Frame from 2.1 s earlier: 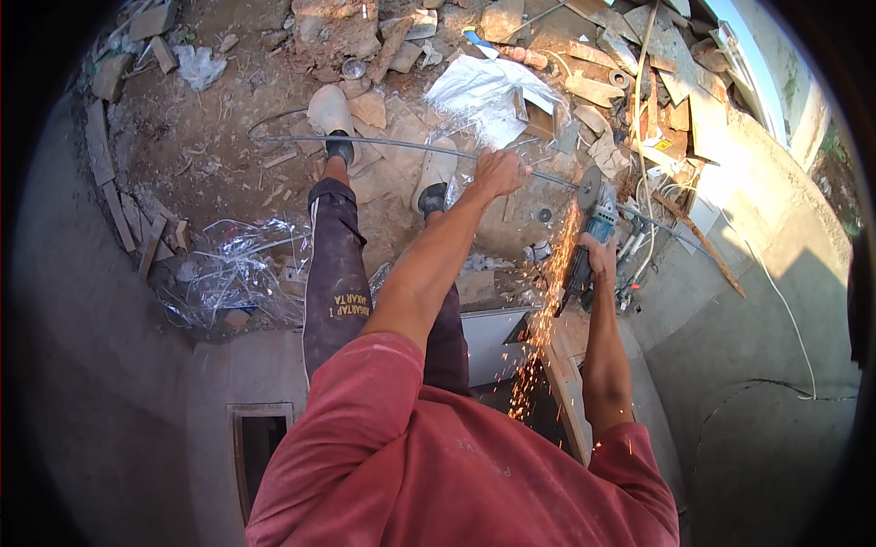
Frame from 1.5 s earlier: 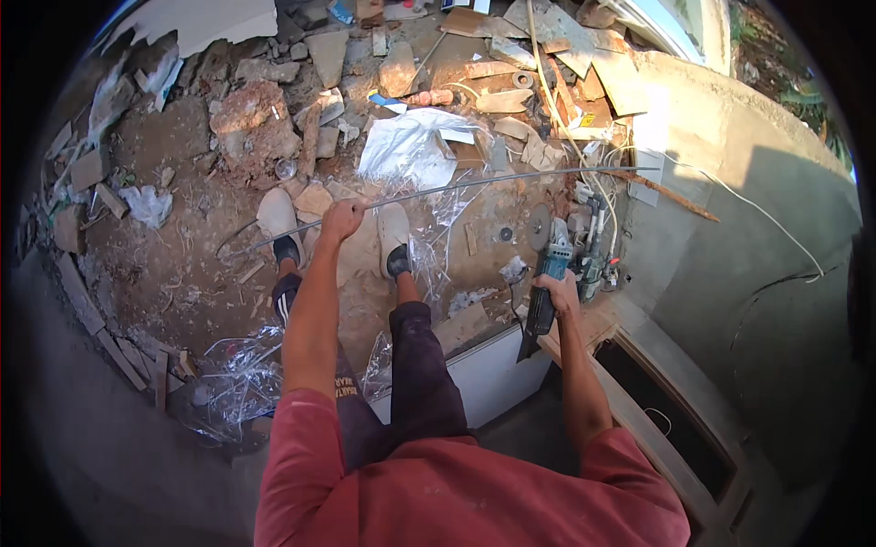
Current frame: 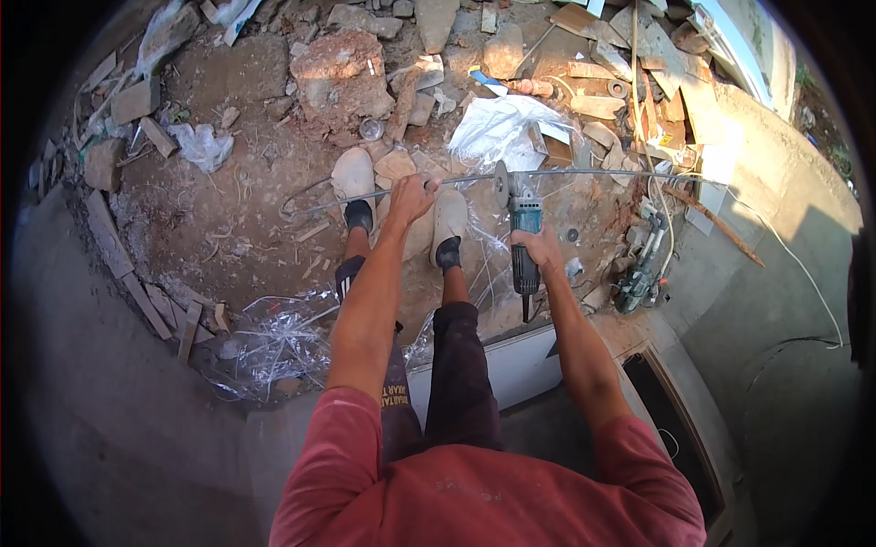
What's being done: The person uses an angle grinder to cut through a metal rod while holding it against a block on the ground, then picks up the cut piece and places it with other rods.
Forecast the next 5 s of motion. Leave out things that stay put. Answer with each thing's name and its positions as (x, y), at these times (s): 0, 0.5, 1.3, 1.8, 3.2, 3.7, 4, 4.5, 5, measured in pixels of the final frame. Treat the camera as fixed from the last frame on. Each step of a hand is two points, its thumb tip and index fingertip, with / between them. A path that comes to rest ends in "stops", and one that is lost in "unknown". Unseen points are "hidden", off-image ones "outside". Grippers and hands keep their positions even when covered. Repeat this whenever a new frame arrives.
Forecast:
teal angle grinder: (524, 230) (525, 223) (527, 217) (531, 211) (533, 202) stops
left hand: (438, 177)/(432, 181) (439, 176)/(432, 178) (442, 174)/(436, 176) (445, 172)/(437, 178) (450, 169)/(440, 174) (451, 168)/(440, 175) (450, 168)/(439, 175) (449, 165)/(437, 171) (450, 163)/(443, 165)
right hand: (513, 235)/(516, 232) (513, 226)/(515, 224) (516, 220)/(519, 220) (520, 216)/(522, 216) (521, 208)/(524, 209) stops

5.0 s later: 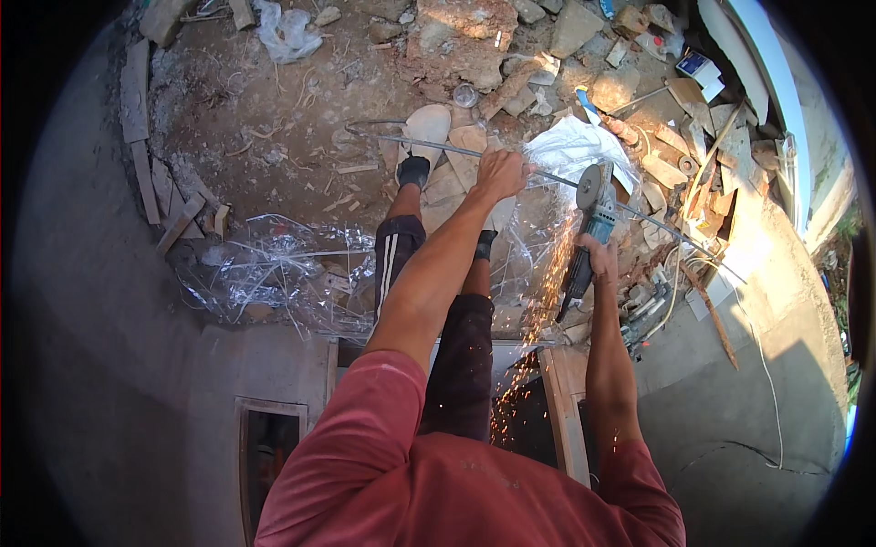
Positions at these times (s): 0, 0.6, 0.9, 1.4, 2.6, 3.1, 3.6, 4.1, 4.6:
teal angle grinder: (593, 232) (590, 231) (590, 230) (610, 261) (544, 177) (521, 171) (518, 178) (561, 208) (575, 213)
metal rod with hooked end: (547, 174) (546, 173) (546, 174) (542, 153) (573, 117) (559, 110) (565, 121) (574, 140) (579, 150)
left hand: (531, 166)/(521, 163) (531, 165)/(520, 164) (533, 165)/(518, 165) (520, 140)/(502, 144) (437, 106)/(431, 106) (444, 103)/(439, 105) (439, 112)/(435, 117) (445, 129)/(439, 132) (461, 145)/(453, 145)
right hand: (581, 235)/(582, 235) (580, 235)/(580, 235) (580, 233)/(581, 234) (603, 262)/(604, 259) (532, 181)/(536, 182) (511, 179)/(516, 178) (504, 183)/(509, 180) (543, 210)/(546, 205) (562, 215)/(564, 213)

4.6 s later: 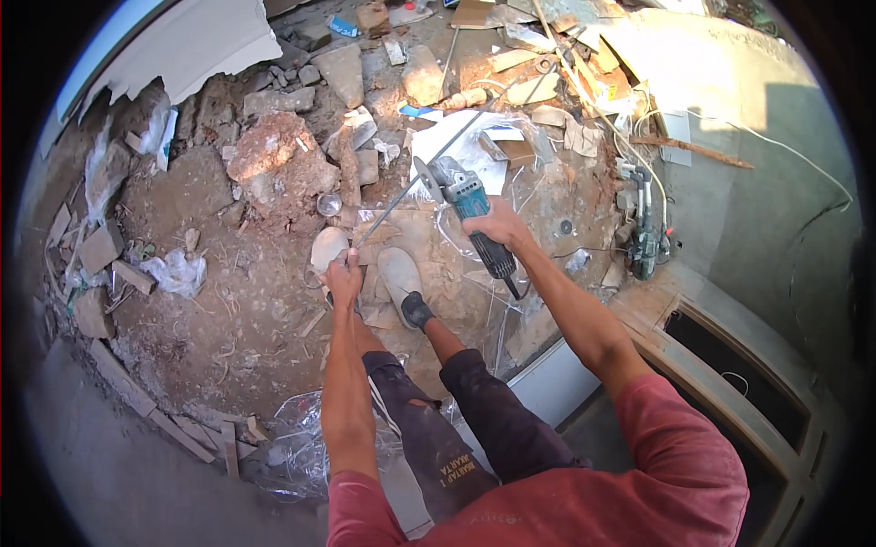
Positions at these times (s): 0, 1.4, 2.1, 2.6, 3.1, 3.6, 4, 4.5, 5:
teal angle grinder: (474, 211) (427, 220) (429, 213) (424, 208) (422, 206) (423, 204) (426, 199) stops
metal rod with hooked end: (438, 155) (414, 159) (417, 156) (417, 162) (416, 162) (418, 160) (419, 155) stops
left hand: (352, 247)/(351, 250) (345, 237)/(346, 240) (347, 235)/(346, 239) (348, 234)/(348, 238) (348, 231)/(347, 237) (348, 230)/(346, 237) (348, 227)/(344, 237) stops
right hand: (463, 225)/(467, 219) (421, 231)/(426, 229) (423, 229)/(428, 224) (421, 222)/(425, 220) (420, 220)/(423, 220) (420, 218)/(423, 215) (421, 214)/(425, 213) stops

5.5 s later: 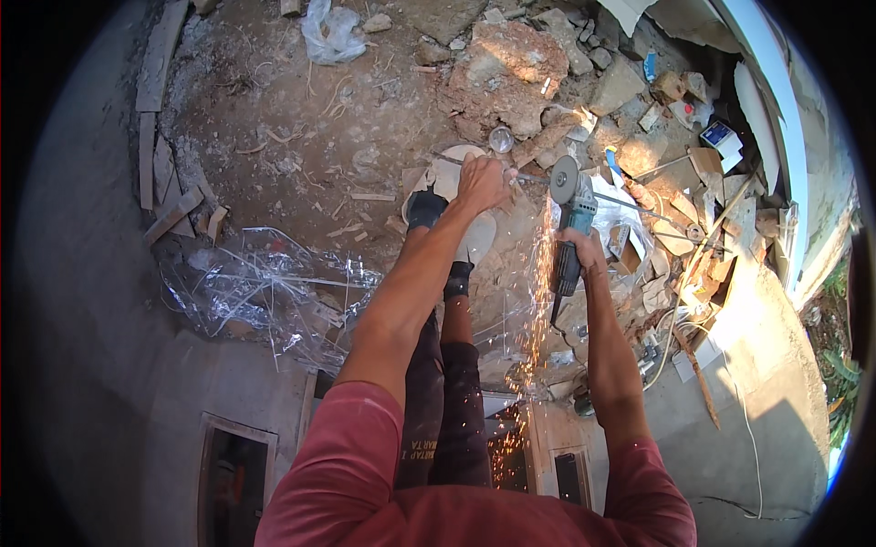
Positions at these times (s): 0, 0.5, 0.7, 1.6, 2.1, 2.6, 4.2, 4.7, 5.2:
teal angle grinder: (574, 226) (573, 224) (574, 230) (579, 285) (544, 340) (524, 370) (588, 343) (594, 352) (594, 352)
metal rod with hooked end: (598, 196) (597, 196) (602, 192) (602, 156) (691, 193) stops
left hand: (513, 170)/(500, 173) (515, 170)/(498, 173) (516, 165)/(501, 165) (483, 140)/(465, 112) (362, 187)/(346, 160) (611, 293)/(596, 245) (567, 329)/(573, 320) (605, 321)/(608, 300) (634, 272)/(621, 243)
right hand: (563, 231)/(562, 231) (561, 230)/(562, 232) (567, 237)/(567, 236) (634, 314)/(659, 319) (606, 411)/(609, 417) (576, 476)/(569, 469) (441, 404)/(425, 398) (452, 429)/(445, 422) (424, 458)/(420, 453)

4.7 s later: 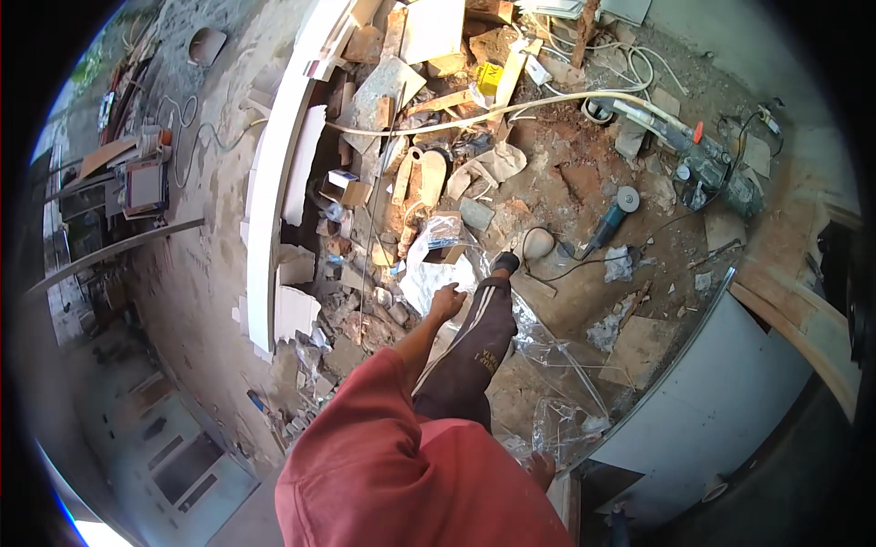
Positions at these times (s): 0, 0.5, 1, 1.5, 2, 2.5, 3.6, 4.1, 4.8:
metal rod with hooked end: (372, 219) (372, 219) (372, 219) (400, 200) (389, 194) (351, 201) (347, 280) (350, 301) (347, 291)
short cut metal rod piece: hidden hidden hidden hidden hidden hidden (385, 163) (361, 216) (361, 216)
left hand: (471, 292)/(462, 283) (371, 340)/(371, 339) (376, 218)/(375, 221) (401, 181)/(401, 188) (384, 191)/(390, 200) (361, 198)/(363, 208) (367, 221)/(369, 227) (360, 240)/(353, 249) (353, 264)/(353, 268)
right hand: (537, 454)/(543, 450) (552, 489)/(557, 486) (571, 423)/(583, 418) (515, 365)/(527, 362) (377, 128)/(371, 118) (382, 130)/(375, 126) (325, 185)/(319, 184) (370, 226)/(388, 215) (373, 266)/(382, 259)

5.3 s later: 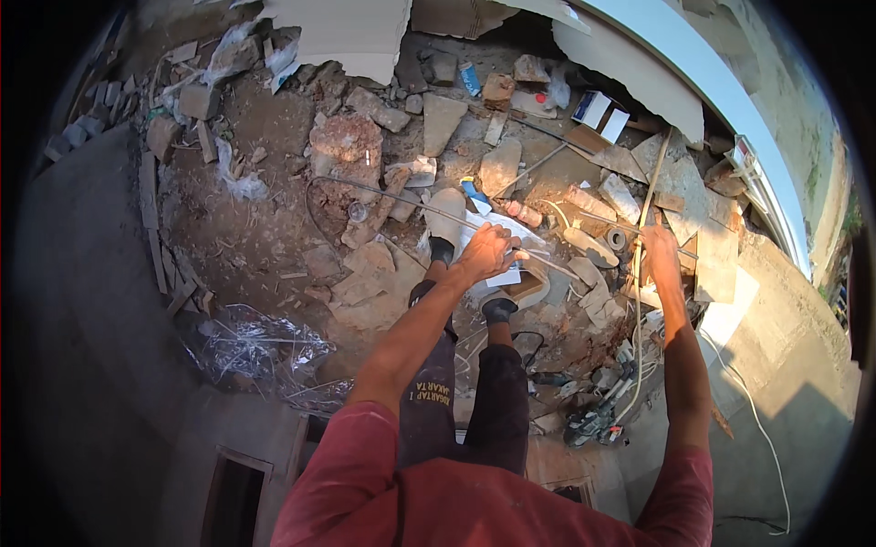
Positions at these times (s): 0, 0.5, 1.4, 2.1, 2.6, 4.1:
metal rod with hooked end: (431, 209) (395, 190) (343, 200) (359, 197) (617, 362) (373, 377)
short cut metal rod piece: (632, 231) (558, 184) (558, 184) hidden hidden hidden
left hand: (522, 254)/(518, 243) (511, 254)/(494, 231) (413, 170)/(395, 175) (559, 279)/(550, 263) (623, 535)/outside (364, 406)/(353, 397)
right hand: (647, 237)/(647, 224) (528, 241)/(540, 250) (490, 225)/(490, 230) (521, 233)/(519, 215) (736, 408)/(730, 384) (630, 313)/(630, 306)

